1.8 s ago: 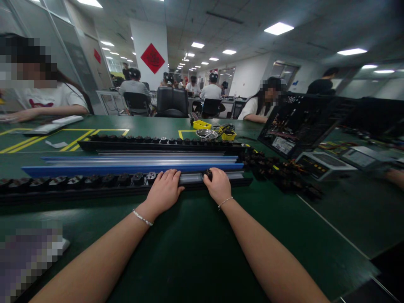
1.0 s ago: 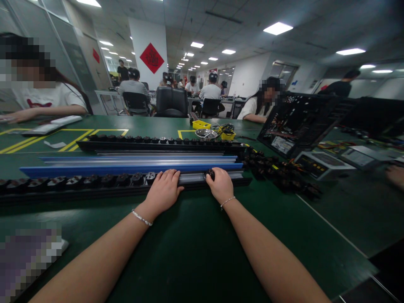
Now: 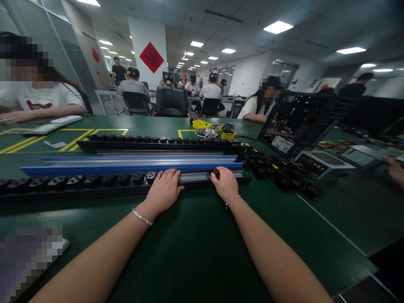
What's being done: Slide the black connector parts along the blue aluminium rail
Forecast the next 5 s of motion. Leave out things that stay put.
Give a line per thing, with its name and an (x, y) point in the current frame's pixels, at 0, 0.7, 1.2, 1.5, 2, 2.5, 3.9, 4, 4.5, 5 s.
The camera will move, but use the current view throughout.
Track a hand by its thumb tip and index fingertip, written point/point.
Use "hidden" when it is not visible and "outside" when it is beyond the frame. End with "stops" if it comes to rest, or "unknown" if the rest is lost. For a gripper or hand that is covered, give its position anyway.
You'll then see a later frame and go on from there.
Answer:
black socket connector: (216, 173) (220, 173) (221, 173) (222, 173) (224, 173) (226, 172) (231, 172) (231, 172) (234, 172) (235, 171)
right hand: (213, 173)/(214, 170) (217, 173)/(217, 170) (218, 173)/(218, 171) (219, 173)/(219, 171) (221, 173)/(221, 171) (222, 173)/(223, 169) (227, 172)/(227, 169) (227, 172)/(228, 169) stops

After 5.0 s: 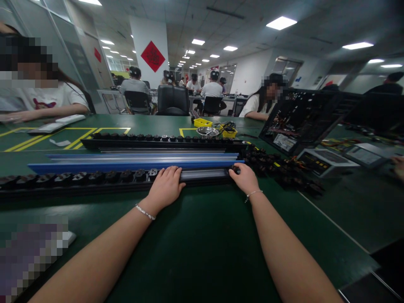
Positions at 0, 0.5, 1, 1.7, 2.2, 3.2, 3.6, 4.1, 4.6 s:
black socket connector: (236, 169) (237, 170) (238, 170) (241, 170) (242, 169) (247, 169) (251, 169) (258, 169) hidden
right hand: (230, 170)/(232, 168) (231, 169)/(234, 169) (232, 170)/(235, 168) (235, 169)/(237, 167) (236, 169)/(239, 166) (242, 169)/(245, 165) (246, 169)/(249, 165) (252, 168)/(254, 165) (267, 177)/(274, 175)

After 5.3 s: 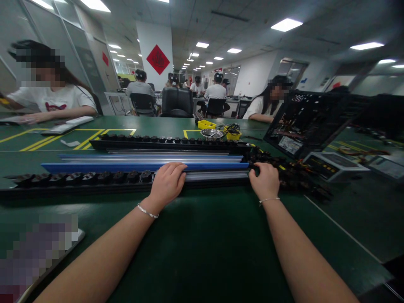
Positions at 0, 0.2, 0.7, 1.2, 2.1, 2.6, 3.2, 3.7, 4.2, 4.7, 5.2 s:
black socket connector: hidden hidden (158, 174) (160, 175) (168, 174) (174, 174) (177, 174) (180, 174) (184, 175) stops
left hand: (184, 175)/(187, 167) (162, 157)/(168, 153) (151, 180)/(158, 171) (154, 185)/(158, 174) (156, 186)/(158, 172) (155, 186)/(158, 172) (156, 186)/(158, 172) (156, 186)/(159, 171) (154, 186)/(157, 172) (181, 182)/(180, 168) (181, 181)/(182, 170)
right hand: (253, 171)/(253, 165) (199, 176)/(198, 170) (156, 178)/(159, 173) (158, 178)/(161, 173) (166, 176)/(168, 170) (171, 176)/(173, 169) (174, 176)/(176, 169) (177, 176)/(178, 169) (181, 176)/(182, 168) stops

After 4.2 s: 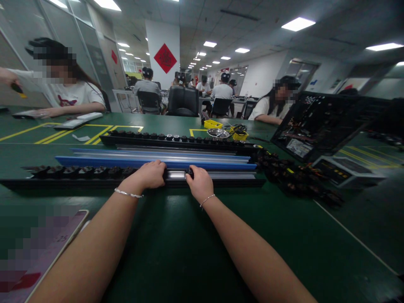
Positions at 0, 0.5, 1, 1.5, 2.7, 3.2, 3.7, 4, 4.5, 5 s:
black socket connector: (191, 173) (190, 171) (190, 172) (192, 171) (196, 172) stops
left hand: (161, 183)/(164, 169) (188, 180)/(187, 166) (188, 180)/(189, 168) (189, 180)/(189, 168) (191, 181)/(189, 168) stops
right hand: (188, 174)/(189, 167) (188, 174)/(188, 167) (189, 174)/(190, 167) (192, 174)/(192, 167) (194, 174)/(195, 167) (196, 174)/(197, 167) stops

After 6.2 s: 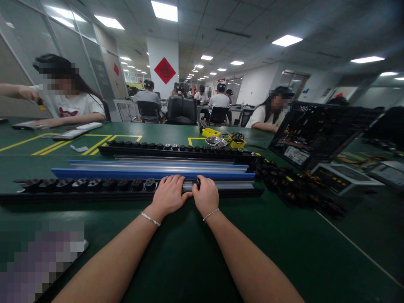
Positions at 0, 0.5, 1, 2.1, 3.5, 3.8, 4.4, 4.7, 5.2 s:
black socket connector: (198, 183) (199, 182) (201, 182) (206, 182) (213, 182) (213, 182) (216, 181) (219, 181) (222, 181)
right hand: (197, 184)/(196, 177) (198, 184)/(198, 177) (198, 184)/(200, 180) (204, 183)/(206, 180) (210, 183)/(212, 181) (210, 183)/(212, 181) (213, 182)/(215, 180) (216, 182)/(217, 180) (219, 182)/(220, 180)

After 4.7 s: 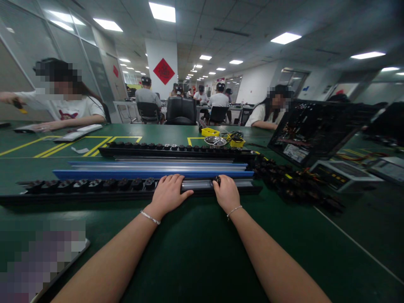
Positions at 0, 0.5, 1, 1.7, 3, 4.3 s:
black socket connector: (218, 180) (221, 180) (225, 180) (229, 180) (236, 179) (247, 179)
right hand: (215, 181)/(216, 179) (218, 181)/(219, 179) (222, 180)/(223, 178) (227, 180)/(228, 178) (233, 181)/(235, 177) (245, 180)/(246, 177)

